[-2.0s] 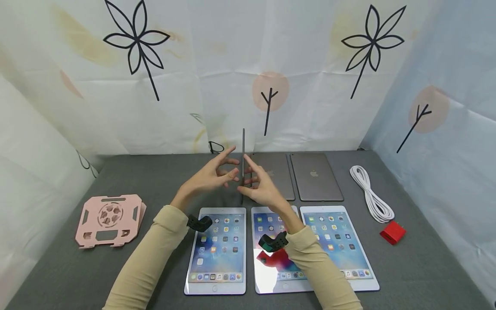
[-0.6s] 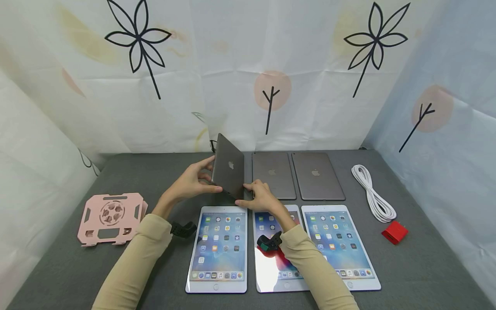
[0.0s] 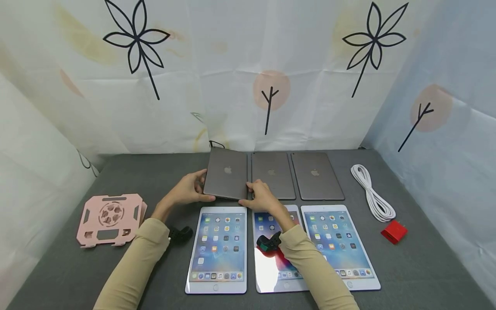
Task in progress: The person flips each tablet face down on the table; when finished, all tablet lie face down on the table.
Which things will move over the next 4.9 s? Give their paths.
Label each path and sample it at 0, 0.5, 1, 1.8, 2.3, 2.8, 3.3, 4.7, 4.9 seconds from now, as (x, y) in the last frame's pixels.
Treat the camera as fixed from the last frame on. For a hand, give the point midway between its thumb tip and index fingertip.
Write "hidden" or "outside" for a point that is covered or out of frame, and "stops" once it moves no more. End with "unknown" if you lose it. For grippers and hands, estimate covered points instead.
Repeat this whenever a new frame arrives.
left hand: (208, 184) (209, 188) (209, 190) (208, 190) (222, 196) (264, 208) (294, 215) (310, 218) (311, 218)
right hand: (242, 193) (243, 192) (242, 192) (242, 193) (249, 201) (288, 207) (334, 218) (346, 222) (346, 221)

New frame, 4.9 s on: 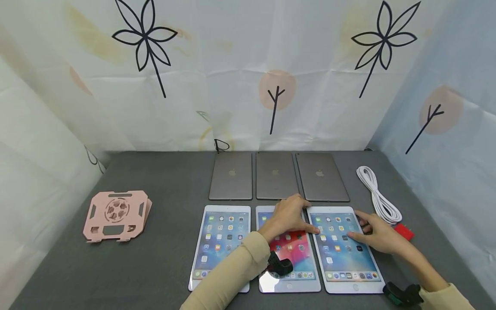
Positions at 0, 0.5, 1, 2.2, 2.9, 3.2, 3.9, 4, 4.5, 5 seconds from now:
gold tablet with blue wallpaper: (345, 247) (346, 247) (349, 245) (348, 239) (344, 238) (341, 237) (335, 236) (333, 236) (327, 235) (324, 239)
left hand: (316, 219) (317, 218) (317, 218) (321, 218) (324, 215) (325, 202) (325, 195) (325, 196) (318, 197) (313, 201)
right hand: (351, 223) (354, 222) (360, 218) (356, 204) (347, 200) (339, 201) (330, 205) (330, 209) (326, 223) (326, 223)

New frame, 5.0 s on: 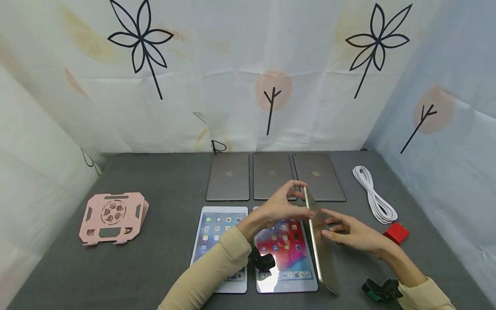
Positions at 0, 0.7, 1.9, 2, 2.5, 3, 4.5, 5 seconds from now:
gold tablet with blue wallpaper: (320, 239) (335, 245) (339, 243) stops
left hand: (309, 201) (312, 211) (311, 217) (312, 217) (313, 218) (315, 219) (311, 218) (292, 218)
right hand: (323, 223) (341, 218) (344, 216) (344, 216) (346, 217) (346, 217) (330, 216) (306, 215)

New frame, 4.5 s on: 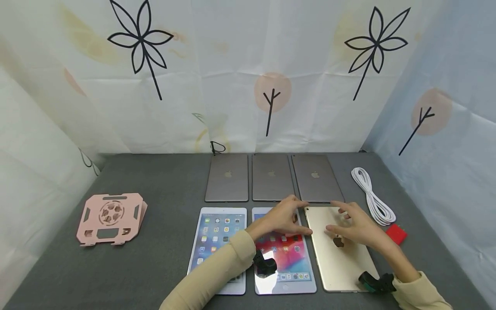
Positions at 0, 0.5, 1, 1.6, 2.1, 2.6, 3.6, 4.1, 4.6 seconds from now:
gold tablet with red wallpaper: (281, 248) (281, 248) (281, 248) (281, 248) (282, 248) (282, 247) (280, 243) (286, 240) (292, 240)
left hand: (310, 219) (291, 220) (261, 218) (257, 223) (257, 222) (258, 221) (259, 220) (268, 220) (277, 220)
right hand: (329, 217) (305, 216) (295, 220) (294, 222) (295, 223) (297, 221) (295, 209) (298, 205) (300, 201)

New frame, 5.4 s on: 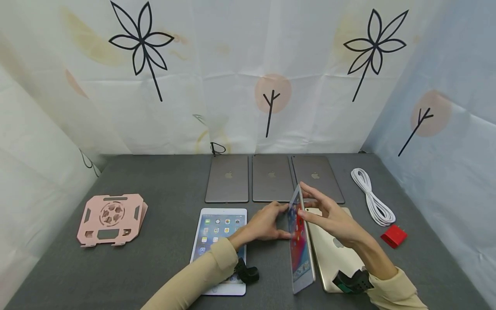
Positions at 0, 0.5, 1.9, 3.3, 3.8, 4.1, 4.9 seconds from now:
gold tablet with red wallpaper: (300, 239) (298, 237) (282, 239) (278, 245) stops
left hand: (291, 221) (290, 206) (272, 199) (255, 218) (257, 219) stops
right hand: (300, 198) (297, 198) (287, 221) stops

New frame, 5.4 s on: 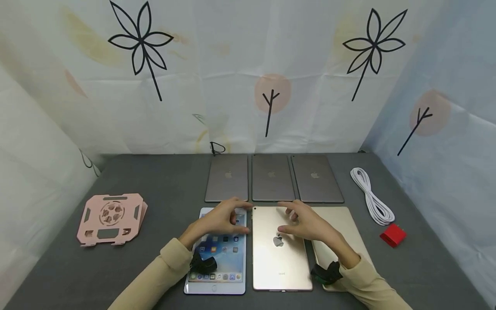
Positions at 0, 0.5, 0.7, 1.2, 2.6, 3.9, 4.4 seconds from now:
white tablet with blue wallpaper: (219, 249) (219, 249) (219, 249) (219, 249) (218, 247) (236, 239) (239, 238)
left hand: (249, 220) (214, 219) (206, 220) (203, 221) (205, 221) (229, 220) (236, 218)
right hand: (277, 218) (255, 215) (249, 217) (243, 221) (242, 212) (246, 197) (245, 194)

